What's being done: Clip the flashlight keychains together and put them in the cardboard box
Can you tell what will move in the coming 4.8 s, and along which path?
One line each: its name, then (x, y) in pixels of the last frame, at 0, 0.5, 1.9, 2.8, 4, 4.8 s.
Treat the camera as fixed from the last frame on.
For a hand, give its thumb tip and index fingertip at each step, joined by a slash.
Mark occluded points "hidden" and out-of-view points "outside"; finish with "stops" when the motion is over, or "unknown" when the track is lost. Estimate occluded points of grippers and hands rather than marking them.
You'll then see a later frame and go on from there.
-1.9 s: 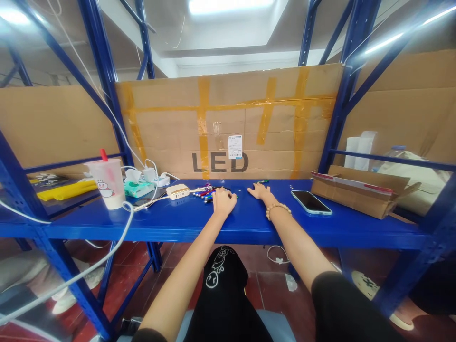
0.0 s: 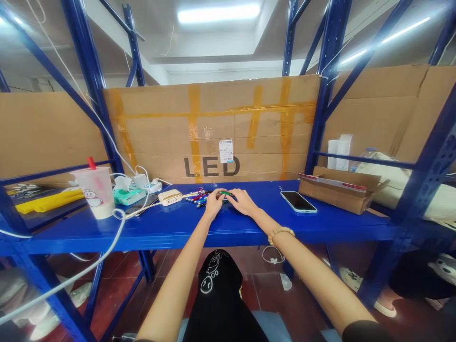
left hand: (224, 194)/(228, 191) (223, 202)/(223, 198) (220, 197)/(226, 199) (222, 192)/(229, 197) stops
right hand: (227, 196)/(225, 195) (233, 189)/(233, 196) (228, 196)/(232, 204) (226, 199)/(227, 202) (225, 197)/(225, 196) (228, 197)/(225, 197)

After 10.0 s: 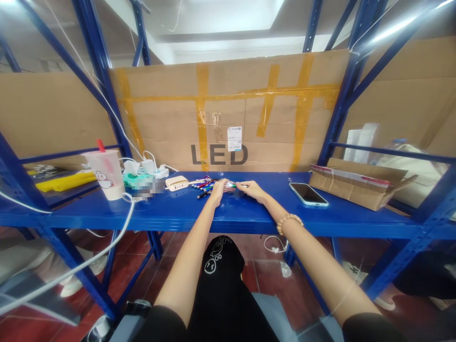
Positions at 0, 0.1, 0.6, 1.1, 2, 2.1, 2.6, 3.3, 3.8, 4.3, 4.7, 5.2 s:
green flashlight keychain: (234, 184) (234, 184) (234, 184) (234, 184) (234, 184) (234, 183) (234, 185) (234, 186) (234, 188) (238, 192) stops
left hand: (228, 179)/(237, 184) (229, 179)/(237, 184) (228, 180)/(236, 184) (228, 179)/(235, 183) (228, 178)/(237, 184) (228, 179)/(237, 183) (228, 179)/(237, 184) (228, 179)/(236, 184) (234, 183)/(237, 186) (236, 188)/(238, 187) (235, 189)/(236, 187) (236, 191)/(234, 195)
right hand: (235, 183)/(232, 186) (235, 183)/(233, 186) (234, 184)/(232, 186) (234, 184)/(233, 191) (234, 183)/(233, 190) (234, 183)/(233, 189) (234, 183)/(233, 189) (233, 185)/(232, 190) (235, 182)/(235, 193) (234, 183)/(233, 193) (236, 182)/(233, 194) (234, 185)/(238, 199)

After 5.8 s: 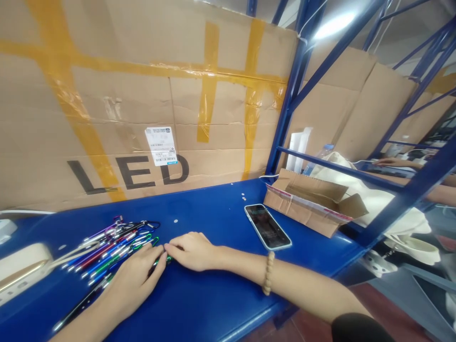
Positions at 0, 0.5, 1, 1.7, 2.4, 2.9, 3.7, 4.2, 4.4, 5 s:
green flashlight keychain: (168, 257) (142, 249) (108, 268) (112, 263) (136, 262) (126, 262) (116, 284) (131, 270) stops
bunch of multicolored flashlight keychains: (114, 249) (114, 249) (114, 249) (114, 249) (125, 242) (130, 241) (172, 228) (168, 229) (168, 228) (174, 225)
black flashlight keychain: (77, 309) (77, 309) (77, 309) (77, 309) (77, 309) (77, 309) (144, 263) (136, 260) stops
green flashlight keychain: (120, 272) (120, 272) (120, 272) (120, 272) (120, 272) (120, 272) (149, 269) (142, 264) stops
left hand: (167, 253)/(167, 258) (156, 243)/(155, 261) (142, 239)/(158, 242) (126, 236)/(145, 225) (128, 272)/(124, 236) (121, 243)/(119, 218) (177, 228)/(180, 210) (127, 253)/(114, 233) (125, 261)/(116, 235) (155, 231)/(159, 219)
right hand: (166, 245)/(175, 262) (162, 244)/(165, 261) (157, 247)/(170, 263) (156, 253)/(160, 259) (166, 255)/(157, 253) (165, 257)/(154, 250) (156, 275)/(159, 231) (159, 269)/(159, 232) (158, 269)/(161, 232) (163, 269)/(169, 230)

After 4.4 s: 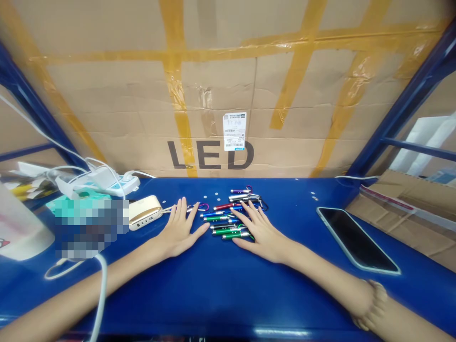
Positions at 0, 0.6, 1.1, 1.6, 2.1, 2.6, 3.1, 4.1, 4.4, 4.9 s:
green flashlight keychain: (234, 236) (234, 236) (234, 236) (234, 236) (248, 231) (255, 228) (274, 223) (281, 214) (283, 211) (288, 210)
bunch of multicolored flashlight keychains: (234, 207) (240, 206) (238, 206) (238, 205) (246, 207) (245, 207) (257, 205) (262, 198) (262, 197) (264, 193)
black flashlight keychain: (224, 228) (224, 228) (224, 228) (224, 228) (232, 227) (239, 226) hidden hidden hidden (221, 226)
green flashlight keychain: (224, 232) (224, 232) (224, 232) (224, 232) (229, 231) hidden hidden (236, 215) (237, 212) (225, 221)
left hand: (206, 224)/(196, 202) (234, 206)/(229, 197) (210, 219)/(201, 203) (219, 212)/(212, 200) (242, 217)/(240, 195) (240, 242)/(237, 196) (258, 218)/(258, 184) (265, 178)/(263, 176) (248, 219)/(243, 197) (224, 227)/(222, 222)
right hand: (234, 239)/(232, 209) (236, 240)/(236, 209) (240, 231)/(240, 206) unknown

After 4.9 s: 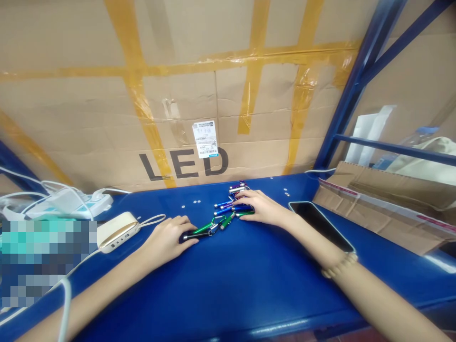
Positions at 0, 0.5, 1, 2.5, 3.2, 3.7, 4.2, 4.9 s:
green flashlight keychain: (244, 213) (231, 213) hidden hidden hidden hidden hidden hidden
black flashlight keychain: (192, 237) (205, 248) (241, 217) hidden (235, 212) (221, 222) (204, 233) (199, 222)
green flashlight keychain: (204, 229) (214, 245) (243, 214) (249, 203) hidden hidden hidden hidden
left hand: (198, 237)/(198, 231) (211, 251)/(211, 241) (242, 219)/(240, 211) (234, 227)/(242, 206) (206, 240)/(214, 234) (193, 226)/(200, 220) (201, 234)/(207, 232) (189, 218)/(194, 230)
right hand: (238, 218)/(230, 207) (232, 213)/(229, 210) (243, 196)/(240, 196) (251, 206)/(251, 199) (235, 213)/(236, 212) (220, 227)/(219, 220) (211, 238)/(210, 237) (223, 215)/(218, 213)

